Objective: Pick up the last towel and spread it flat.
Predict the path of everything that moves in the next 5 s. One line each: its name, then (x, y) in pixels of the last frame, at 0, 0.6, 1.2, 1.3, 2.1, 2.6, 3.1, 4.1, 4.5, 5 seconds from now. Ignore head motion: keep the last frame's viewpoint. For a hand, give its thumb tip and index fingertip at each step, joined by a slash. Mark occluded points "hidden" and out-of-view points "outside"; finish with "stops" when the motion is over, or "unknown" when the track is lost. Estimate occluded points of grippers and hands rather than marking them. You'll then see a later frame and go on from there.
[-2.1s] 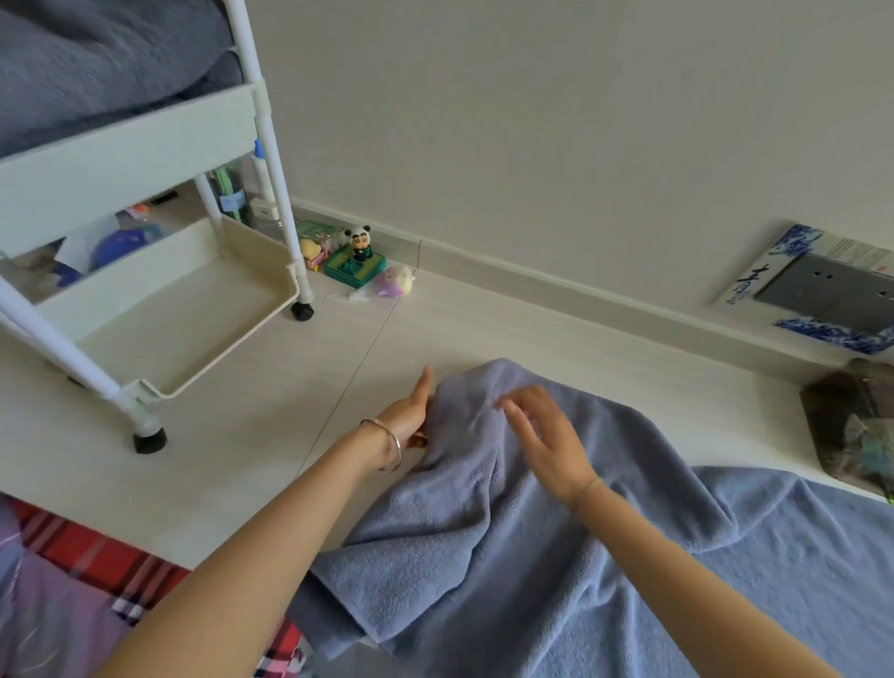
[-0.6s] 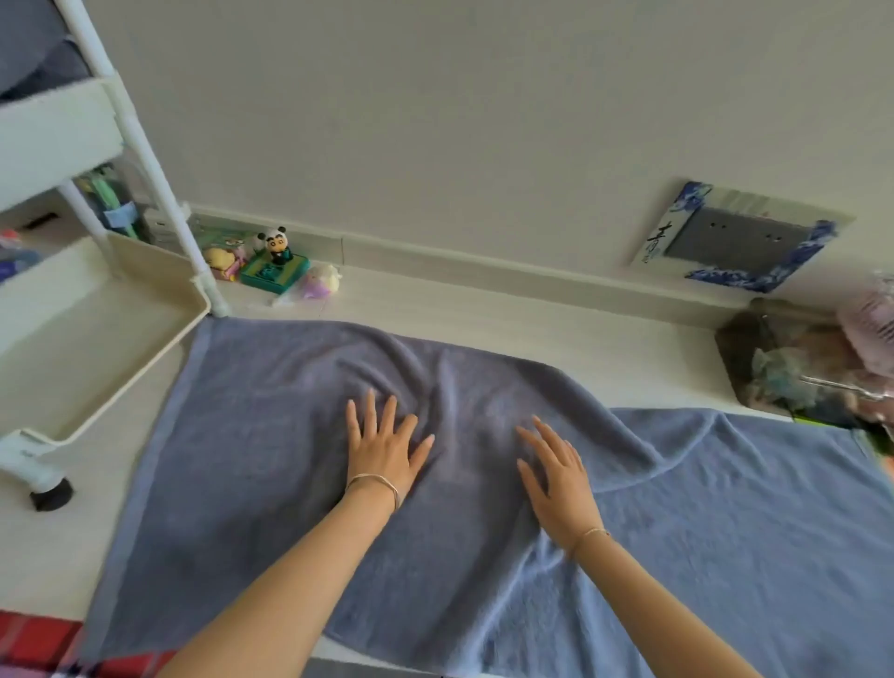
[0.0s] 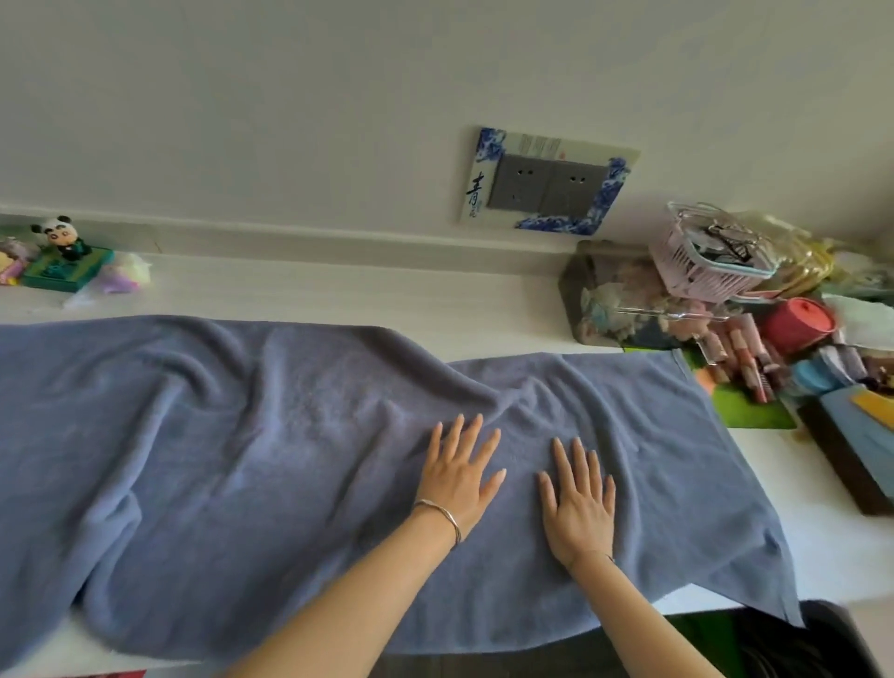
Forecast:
blue-gray towel: (328, 482) (408, 485) (443, 484) (446, 486) (490, 481) (467, 492) (454, 489) (368, 496) (379, 480) (366, 481)
left hand: (495, 461)/(479, 463) (585, 467)/(559, 434) (646, 459)/(613, 409) (647, 455)/(611, 407) (689, 505)/(634, 452) (566, 485)/(522, 434) (400, 511)/(368, 452) (110, 517)/(132, 451) (187, 485)/(186, 440) (305, 455)/(296, 441)
right hand: (545, 474)/(562, 437) (703, 383)/(715, 384) (764, 358)/(767, 359) (751, 371)/(760, 372) (852, 508)/(856, 525) (629, 484)/(609, 442) (587, 484)/(592, 446) (232, 506)/(261, 446) (344, 481)/(370, 430) (422, 459)/(431, 415)

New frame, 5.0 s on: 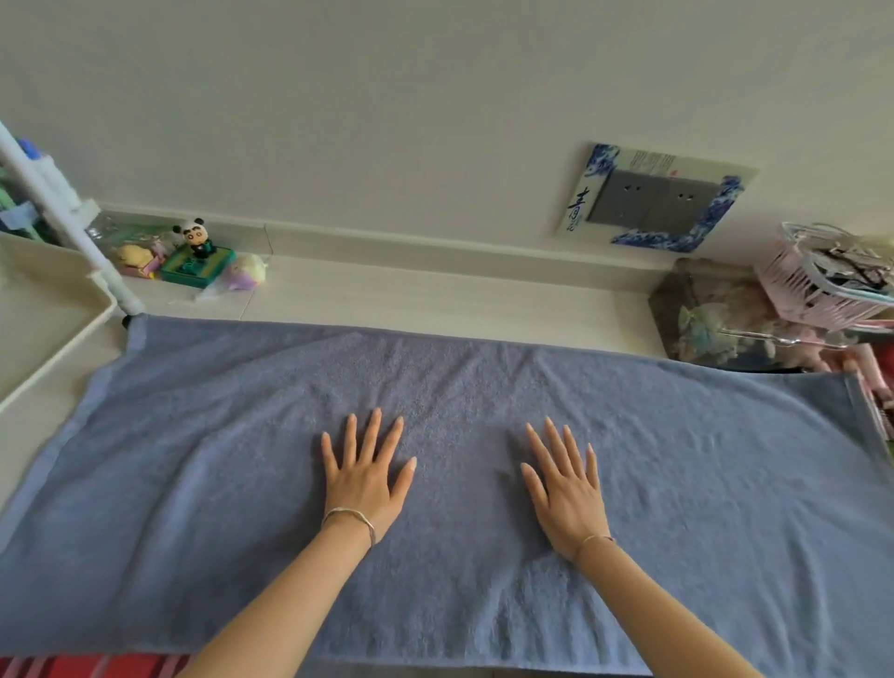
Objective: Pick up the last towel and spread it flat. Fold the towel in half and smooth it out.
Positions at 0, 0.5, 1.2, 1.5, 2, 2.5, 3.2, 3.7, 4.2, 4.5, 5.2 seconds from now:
blue-gray towel: (468, 482) (475, 487) (548, 488) (559, 490) (500, 496) (500, 499) (590, 491) (601, 493) (576, 497) (448, 469) (419, 451)
left hand: (410, 453)/(393, 438) (602, 490)/(579, 477) (813, 532)/(729, 470) (742, 502)/(713, 461) (533, 438)/(520, 455) (575, 469)/(560, 465) (688, 524)/(678, 543) (745, 530)/(742, 543) (598, 438)/(619, 468) (340, 405)/(365, 429) (263, 469)/(236, 494)
right hand: (531, 466)/(532, 423) (691, 490)/(696, 452) outside outside/(891, 467) (692, 445)/(679, 432) (751, 450)/(757, 469) (769, 469)/(758, 495) (734, 413)/(718, 425) (588, 284)/(585, 314) (397, 248)/(391, 276) (342, 404)/(342, 387)

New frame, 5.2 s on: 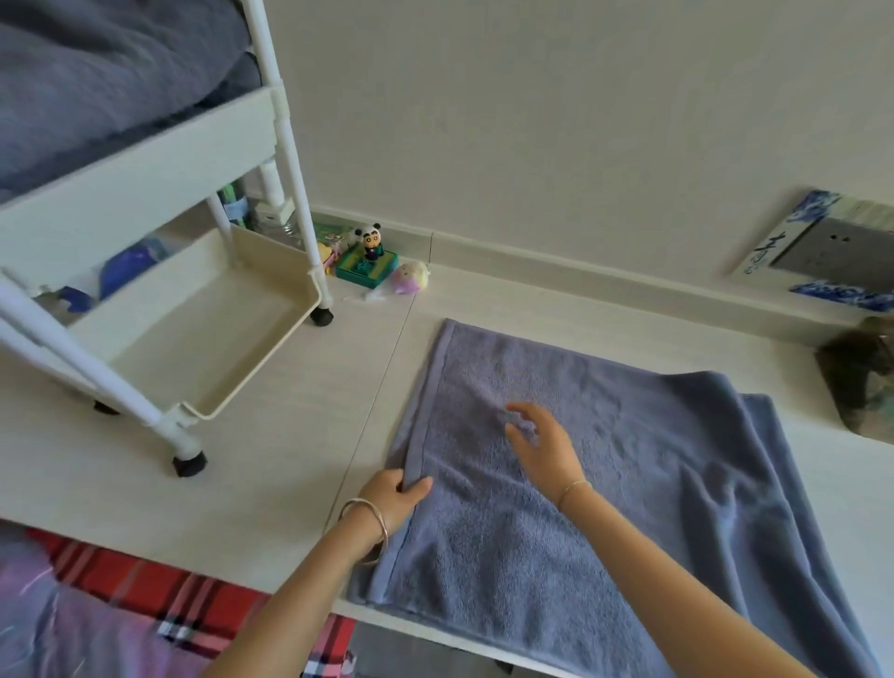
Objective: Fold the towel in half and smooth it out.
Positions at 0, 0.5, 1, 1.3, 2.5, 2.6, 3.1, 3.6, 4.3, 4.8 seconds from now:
blue-gray towel: (594, 489) (582, 500) (568, 495) (582, 507) (586, 505) (589, 487) (589, 471) (600, 469) (591, 477) (594, 474)
left hand: (432, 477)/(414, 498) (379, 469)/(366, 482) (518, 540)/(491, 491) (553, 545)/(497, 471) (685, 413)/(668, 375) (693, 391)/(662, 366) (674, 377)/(647, 387) (652, 366)/(644, 376) (613, 365)/(597, 368) (627, 369)/(607, 352)
right hand: (508, 425)/(504, 408) (526, 482)/(518, 473) (644, 574)/(649, 518) (752, 620)/(773, 579) (784, 401)/(746, 405) (761, 375)/(722, 384) (727, 366)/(751, 409) (755, 379)/(799, 393) (701, 429)/(698, 396) (685, 425)/(686, 392)

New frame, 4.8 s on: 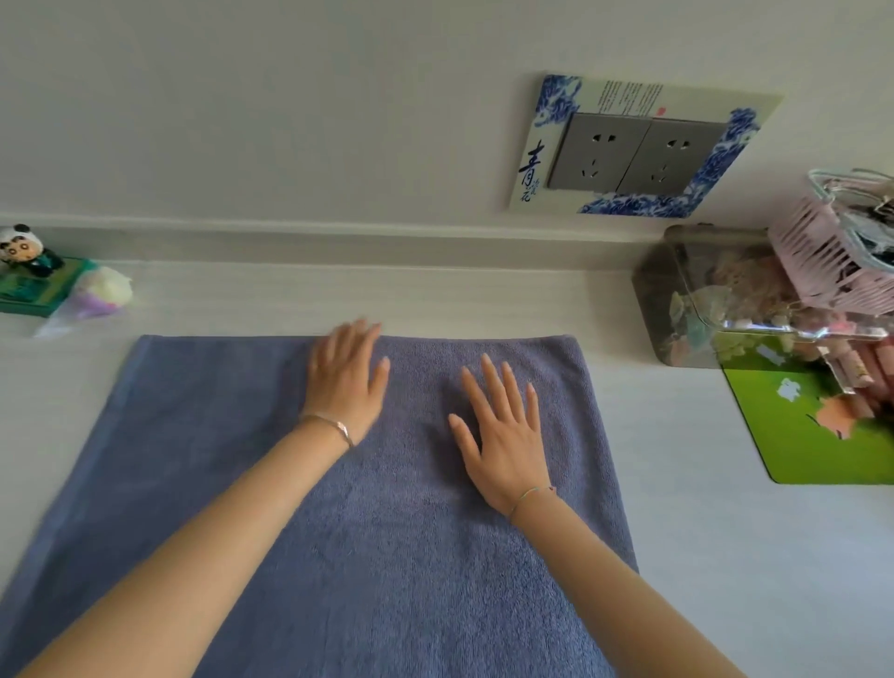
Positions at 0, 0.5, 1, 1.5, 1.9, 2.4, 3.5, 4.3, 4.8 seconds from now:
blue-gray towel: (349, 503) (351, 481) (348, 492) (336, 508) (332, 526) (349, 497) (139, 536) (236, 543) (288, 580)
left hand: (383, 356)/(375, 333) (411, 392)/(401, 349) (363, 494)/(346, 449) (367, 616)/(367, 556) (224, 617)/(231, 561) (212, 620)/(183, 545) outside (114, 614)/(102, 628) (183, 446)/(167, 461)
right hand: (453, 414)/(464, 365) (502, 410)/(513, 362) (512, 524)/(531, 469) (390, 622)/(415, 554) outside/(563, 614) (615, 670)/(660, 638) (245, 586)/(296, 530) (298, 661)/(330, 578) outside/(216, 677)

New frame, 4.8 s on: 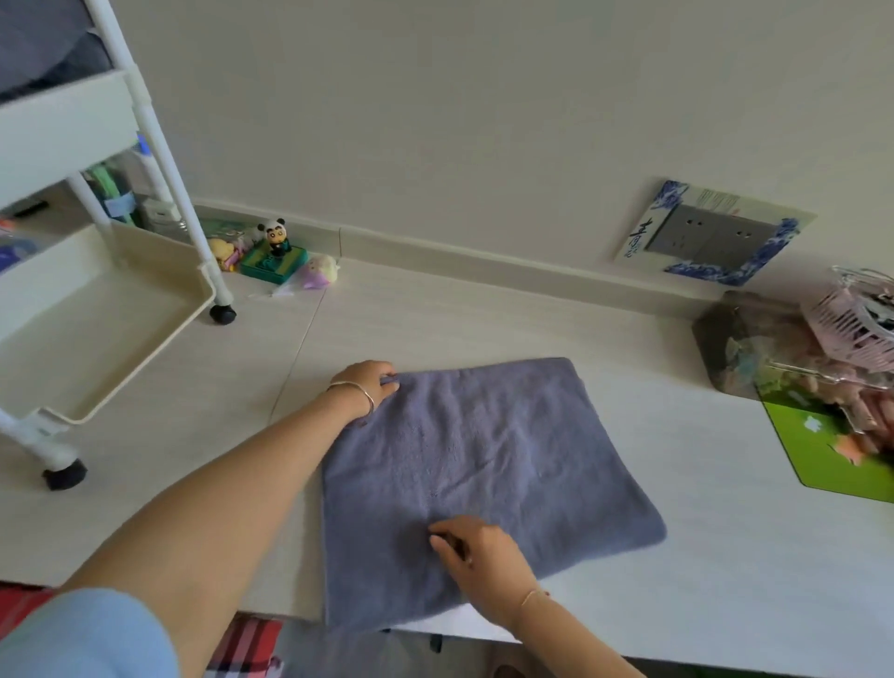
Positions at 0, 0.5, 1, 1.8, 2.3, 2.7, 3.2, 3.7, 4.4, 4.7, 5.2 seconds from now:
blue-gray towel: (475, 475) (482, 475) (493, 463) (500, 493) (491, 458) (507, 465) (498, 449) (500, 438) (499, 442) stops
left hand: (396, 381)/(386, 389) (383, 401)/(372, 383) (376, 387)/(379, 390) (370, 413)/(375, 416) (361, 379)/(358, 398) (398, 393)/(390, 390) (382, 373)/(376, 386) (480, 441)/(470, 416) (455, 462)/(440, 443) (457, 480)/(440, 458) (435, 460)/(408, 459)
right hand: (433, 534)/(428, 530) (550, 387)/(560, 362) (590, 374)/(586, 378) (613, 411)/(615, 423) (603, 390)/(606, 396) (619, 417)/(629, 438) (606, 394)/(616, 412) (511, 432)/(507, 410) (555, 480)/(561, 455) (567, 509)/(572, 473) (478, 518)/(467, 493)

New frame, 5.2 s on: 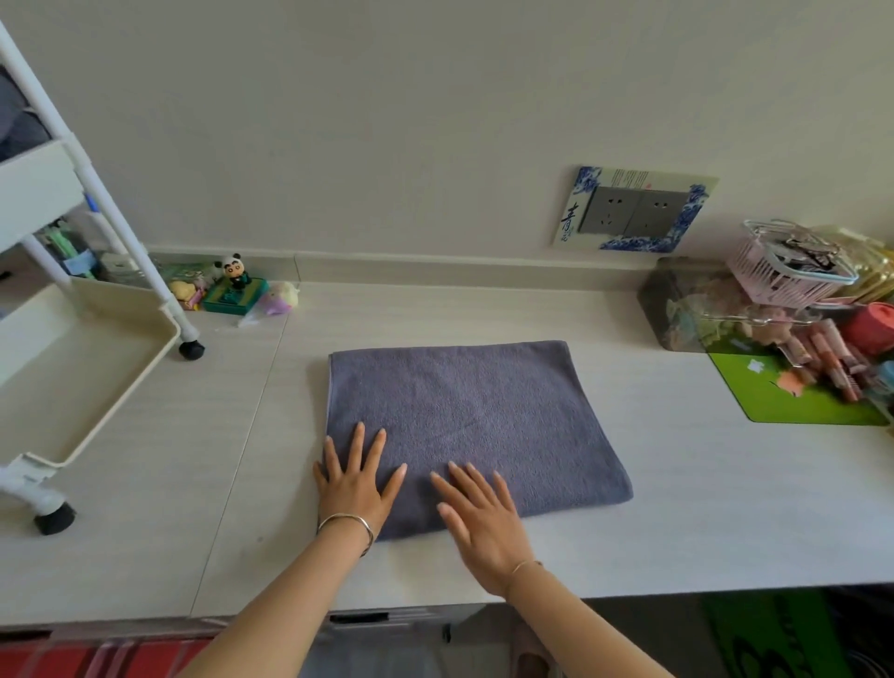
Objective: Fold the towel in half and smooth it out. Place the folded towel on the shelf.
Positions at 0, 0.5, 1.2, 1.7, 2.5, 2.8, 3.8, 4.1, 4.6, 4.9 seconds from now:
blue-gray towel: (465, 431) (470, 440) (468, 444) (472, 455) (480, 476) (480, 465) (473, 472) (474, 469) (479, 467) (444, 462)
left hand: (402, 453)/(381, 459) (446, 520)/(435, 519) (433, 604)/(432, 506) (418, 599)/(432, 518) (396, 450)/(388, 468) (392, 442)/(380, 453) (447, 469)/(425, 439) (446, 449)/(403, 417) (404, 469)/(375, 489) (380, 460)/(375, 463)
right hand: (445, 499)/(436, 480) (528, 466)/(530, 436) (499, 606)/(480, 533) (540, 578)/(500, 549) (570, 458)/(564, 472) (576, 459)/(575, 480) (483, 467)/(485, 428) (556, 462)/(573, 435) (556, 482)/(563, 495) (525, 470)/(522, 463)

